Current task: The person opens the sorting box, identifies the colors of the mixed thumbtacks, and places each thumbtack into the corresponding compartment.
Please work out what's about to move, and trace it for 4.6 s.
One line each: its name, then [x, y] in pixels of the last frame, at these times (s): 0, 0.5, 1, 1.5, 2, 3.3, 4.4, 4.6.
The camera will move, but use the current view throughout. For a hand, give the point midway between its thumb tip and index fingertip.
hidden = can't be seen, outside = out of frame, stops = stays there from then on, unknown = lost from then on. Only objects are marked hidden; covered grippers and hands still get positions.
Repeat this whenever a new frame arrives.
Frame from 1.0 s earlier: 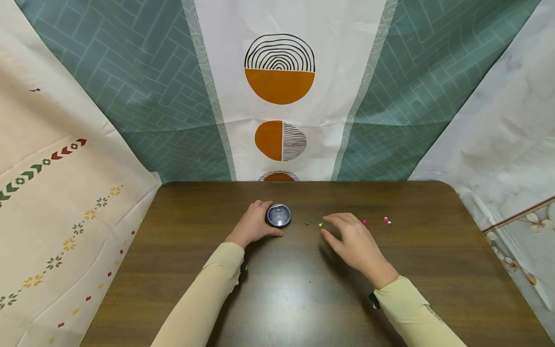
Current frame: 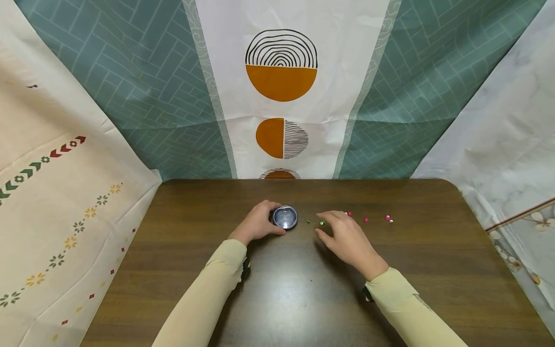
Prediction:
right hand: [314, 223] [294, 216] [283, 219] [280, 219] [281, 223] [280, 221] [280, 205] [282, 203]

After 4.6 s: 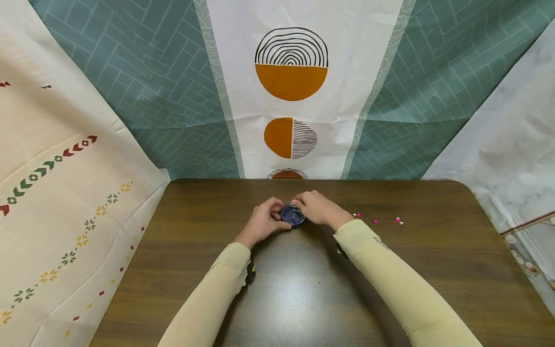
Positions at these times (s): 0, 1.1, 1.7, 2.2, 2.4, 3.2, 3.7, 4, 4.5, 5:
pink thumbtack: [398, 219] [398, 219] [398, 219] hidden hidden hidden hidden [393, 218] [388, 211] [373, 210]
right hand: [289, 203] [300, 195] [341, 214] [380, 215] [391, 212] [393, 218] [393, 220] [393, 218] [387, 213] [373, 211]

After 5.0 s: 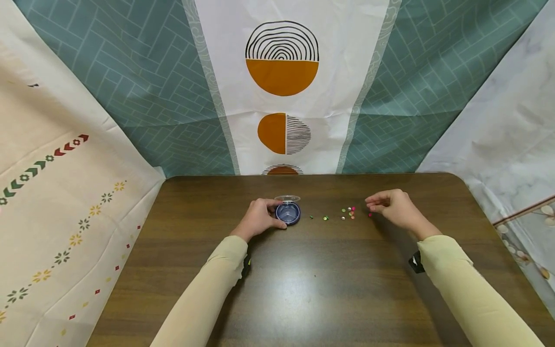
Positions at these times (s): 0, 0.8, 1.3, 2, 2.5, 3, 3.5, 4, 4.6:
pink thumbtack: [367, 204] [308, 205] [292, 209] stops
right hand: [367, 205] [307, 207] [291, 212] [289, 212] [289, 212] [290, 211] [309, 202] [357, 194] [366, 216]

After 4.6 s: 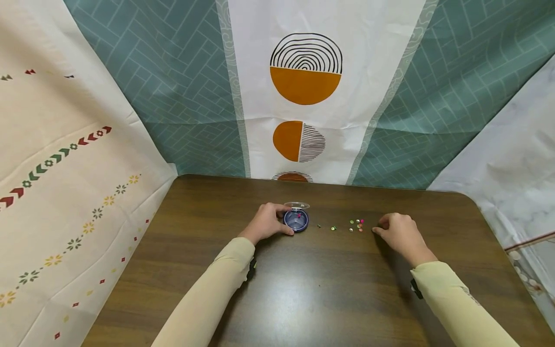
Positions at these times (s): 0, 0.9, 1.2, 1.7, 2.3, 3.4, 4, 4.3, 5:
pink thumbtack: [377, 229] [374, 231] [375, 229] [356, 217] [324, 214] [300, 217] stops
right hand: [375, 228] [373, 232] [373, 230] [354, 218] [323, 215] [299, 219] stops

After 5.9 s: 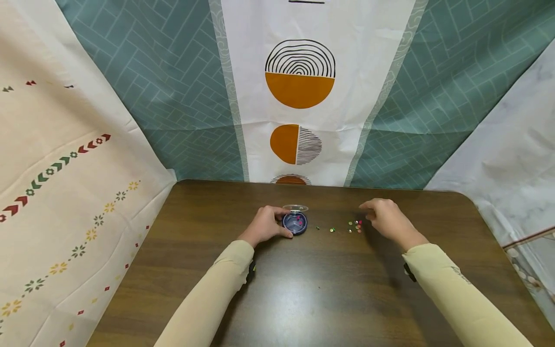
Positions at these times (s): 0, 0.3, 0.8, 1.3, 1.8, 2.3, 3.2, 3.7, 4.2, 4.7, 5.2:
pink thumbtack: [360, 223] [360, 223] [360, 223] [360, 222] [360, 221] [355, 216] [308, 220] [299, 221] stops
right hand: [364, 212] [364, 220] [359, 226] [359, 227] [361, 224] [355, 218] [308, 221] [298, 222] stops

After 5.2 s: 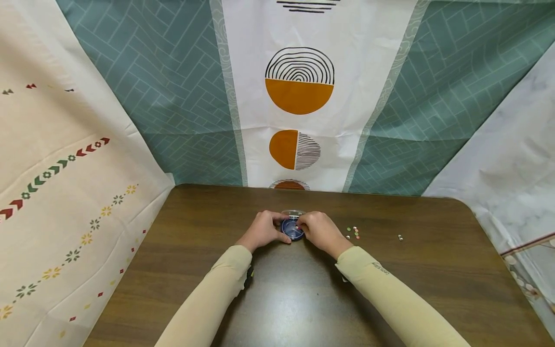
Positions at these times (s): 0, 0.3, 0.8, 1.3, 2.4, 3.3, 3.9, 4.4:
right hand: [297, 226] [301, 226] [345, 217] [356, 228] [357, 232] [351, 228] [353, 227] [346, 220]

